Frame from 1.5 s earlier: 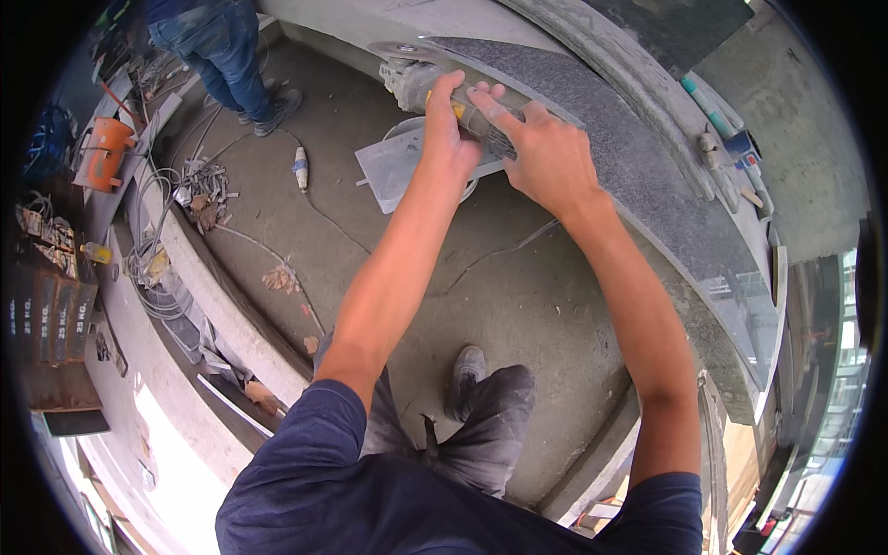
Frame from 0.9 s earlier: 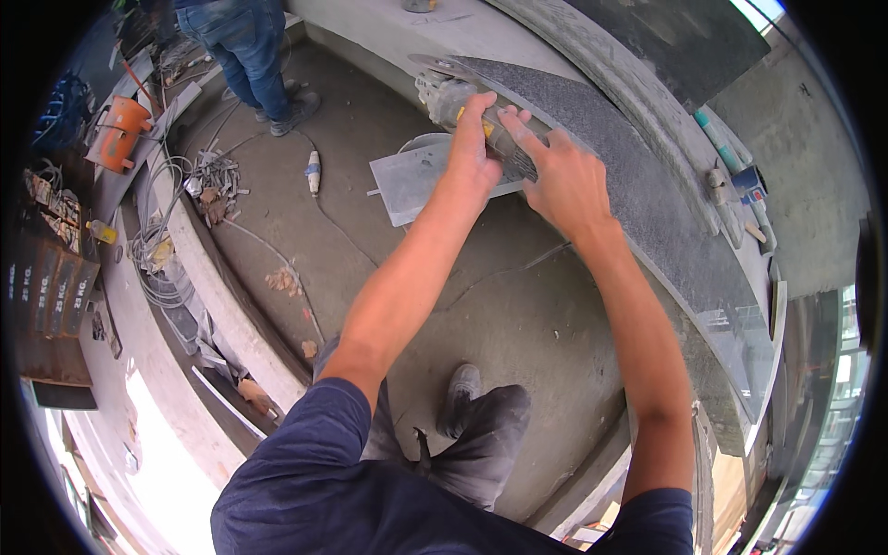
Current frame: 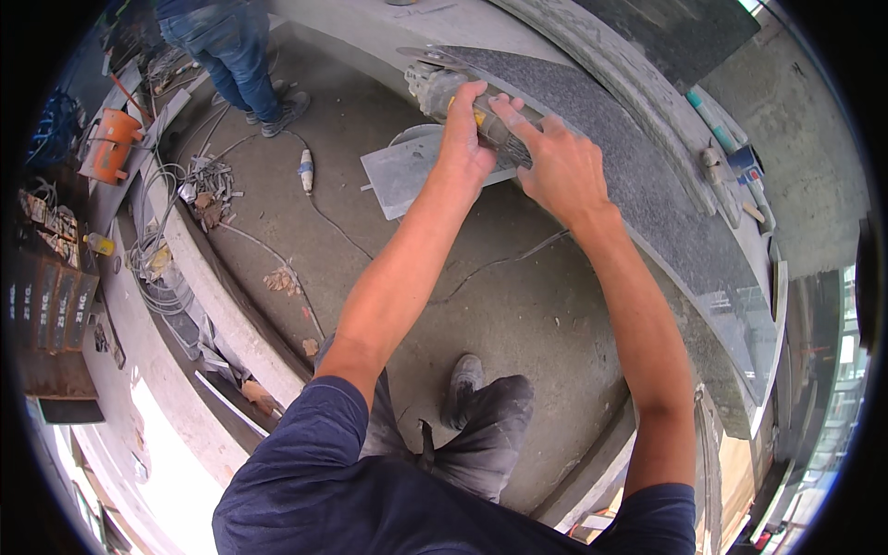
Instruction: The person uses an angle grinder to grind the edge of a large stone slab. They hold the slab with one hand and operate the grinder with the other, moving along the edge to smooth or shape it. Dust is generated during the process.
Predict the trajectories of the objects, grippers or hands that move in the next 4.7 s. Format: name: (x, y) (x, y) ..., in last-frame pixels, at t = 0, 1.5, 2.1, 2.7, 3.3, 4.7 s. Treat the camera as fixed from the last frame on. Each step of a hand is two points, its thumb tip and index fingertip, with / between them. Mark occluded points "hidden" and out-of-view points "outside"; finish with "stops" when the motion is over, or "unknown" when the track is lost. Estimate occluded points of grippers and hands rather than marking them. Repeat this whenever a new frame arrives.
dusty grey angle grinder: (461, 103) (470, 109) (467, 111) (466, 120) (475, 115) (490, 130)
left hand: (481, 82)/(488, 88) (485, 86)/(490, 92) (487, 96)/(488, 104) (490, 103)/(494, 111) (498, 101)/(501, 110) (510, 115)/(517, 127)
right hand: (531, 166)/(496, 106) (534, 173)/(502, 112) (530, 191)/(501, 114) (538, 211)/(508, 126) (542, 199)/(513, 117) (556, 210)/(526, 143)

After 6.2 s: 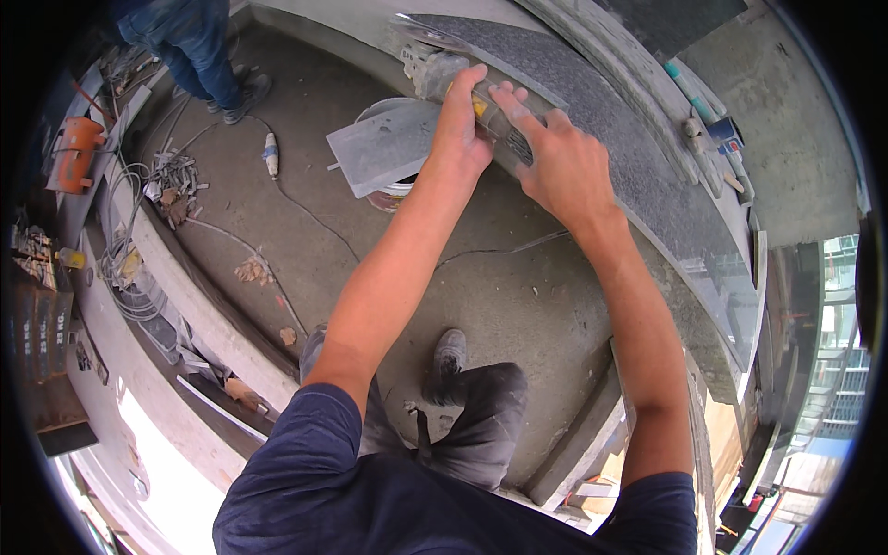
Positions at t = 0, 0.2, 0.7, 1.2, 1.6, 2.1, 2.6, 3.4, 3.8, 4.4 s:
dusty grey angle grinder: (462, 92) (461, 92) (390, 243) (407, 284) (398, 170) (407, 148) (388, 141) (377, 202) (429, 234) (450, 117)
left hand: (481, 69)/(485, 74) (474, 66)/(484, 73) (396, 235)/(398, 232) (407, 275)/(417, 276) (362, 302)/(348, 299) (379, 306)/(371, 291) (370, 305)/(361, 291) (362, 245)/(369, 244) (433, 212)/(454, 206) (467, 104)/(485, 98)
right hand: (531, 164)/(497, 95) (525, 168)/(502, 94) (392, 318)/(419, 278) (383, 349)/(386, 330) (391, 220)/(415, 210) (412, 197)/(420, 195) (391, 193)/(410, 180) (382, 260)/(387, 254) (440, 319)/(449, 290) (513, 205)/(475, 134)

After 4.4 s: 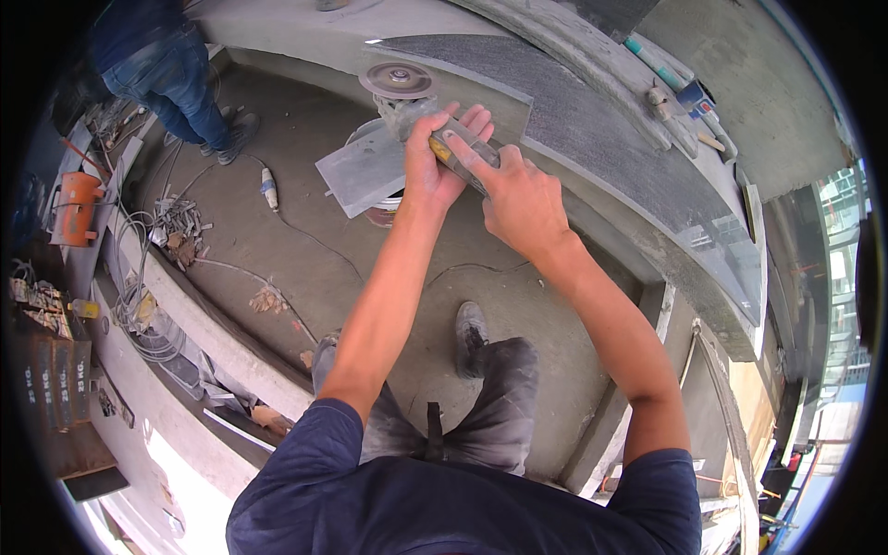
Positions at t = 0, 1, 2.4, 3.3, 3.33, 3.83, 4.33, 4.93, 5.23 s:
dusty grey angle grinder: (429, 128) (436, 111) (450, 112) (435, 111) (434, 111) (415, 99) (435, 105) (419, 101) (445, 113)
left hand: (441, 114)/(458, 106) (449, 93)/(466, 94) (464, 93)/(477, 102) (441, 84)/(458, 95) (440, 84)/(457, 94) (426, 71)/(435, 81) (446, 87)/(450, 96) (435, 82)/(442, 93) (469, 94)/(471, 105)
right hand: (497, 197)/(452, 138) (507, 171)/(463, 118) (522, 178)/(478, 119) (504, 164)/(457, 109) (504, 162)/(457, 108) (489, 146)/(443, 93) (506, 175)/(460, 109) (491, 172)/(450, 105) (520, 182)/(478, 112)

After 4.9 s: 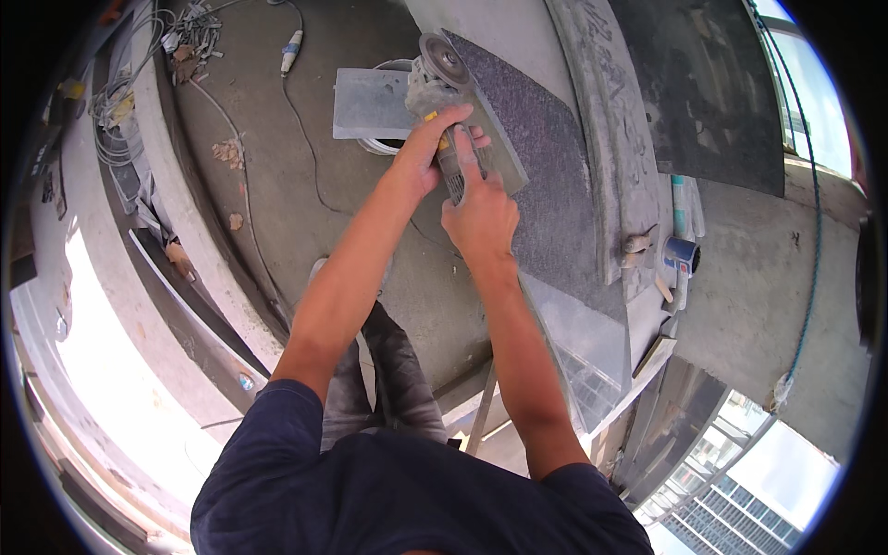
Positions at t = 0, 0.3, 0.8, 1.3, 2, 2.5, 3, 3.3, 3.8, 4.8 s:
dusty grey angle grinder: (443, 115) (453, 141) (444, 113) (440, 105) (385, 198) (477, 133) (410, 143) (340, 108) (386, 87) (421, 77)
left hand: (466, 112)/(468, 118) (482, 144)/(481, 146) (468, 114)/(466, 115) (462, 103)/(461, 106) (393, 208)/(397, 200) (446, 145)/(424, 138) (308, 99)/(314, 121) (262, 61)/(266, 78) (530, 58)/(542, 66) unknown
right hand: (452, 209)/(463, 138) (466, 233)/(478, 162) (452, 204)/(463, 132) (451, 192)/(457, 122) (335, 273)/(319, 261) (425, 129)/(447, 137) (419, 101)/(417, 127) (357, 86)/(353, 89) (402, 69)/(398, 81) (438, 63)/(433, 78)

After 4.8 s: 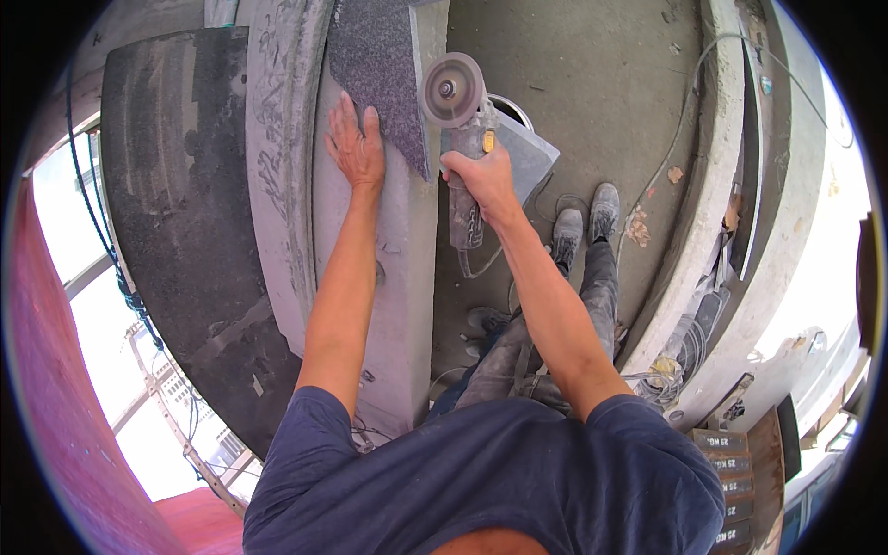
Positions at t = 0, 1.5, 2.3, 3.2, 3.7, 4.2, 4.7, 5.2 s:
dusty grey angle grinder: (466, 150) (474, 142) (473, 126) (470, 135) (469, 140) (474, 134) (467, 144) (469, 149)
right hand: (444, 156)/(455, 145) (456, 156)/(463, 148) (454, 139)/(462, 133) (451, 149)/(463, 141) (456, 155)/(466, 142) (453, 147)/(470, 138) (449, 159)/(464, 146) (449, 163)/(466, 149)

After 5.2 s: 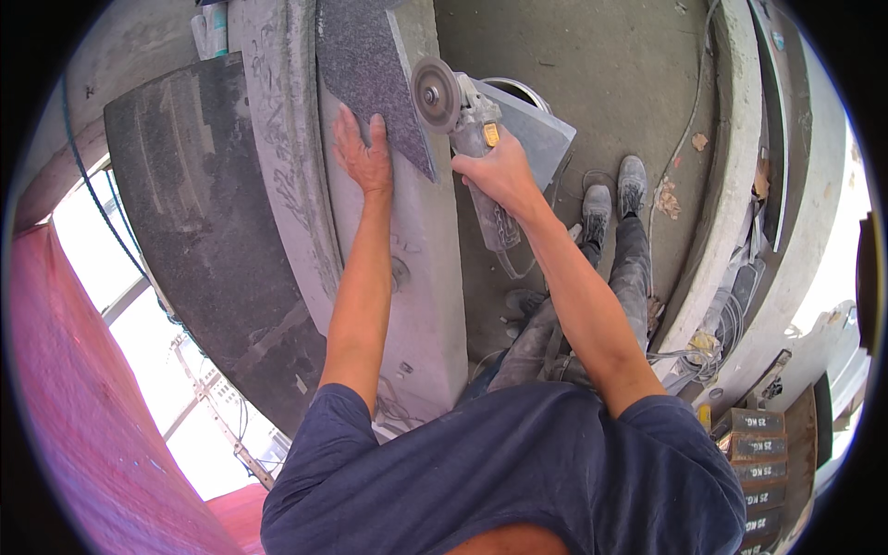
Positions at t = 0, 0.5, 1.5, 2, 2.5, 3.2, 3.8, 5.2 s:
dusty grey angle grinder: (475, 142) (475, 136) (474, 130) (473, 121) (473, 115) (476, 123) (473, 111) (474, 108)
right hand: (455, 159)/(473, 142) (456, 155)/(473, 137) (456, 148)/(473, 133) (455, 141)/(473, 129) (453, 134)/(467, 130) (457, 143)/(474, 133) (454, 130)/(470, 122) (455, 128)/(472, 129)

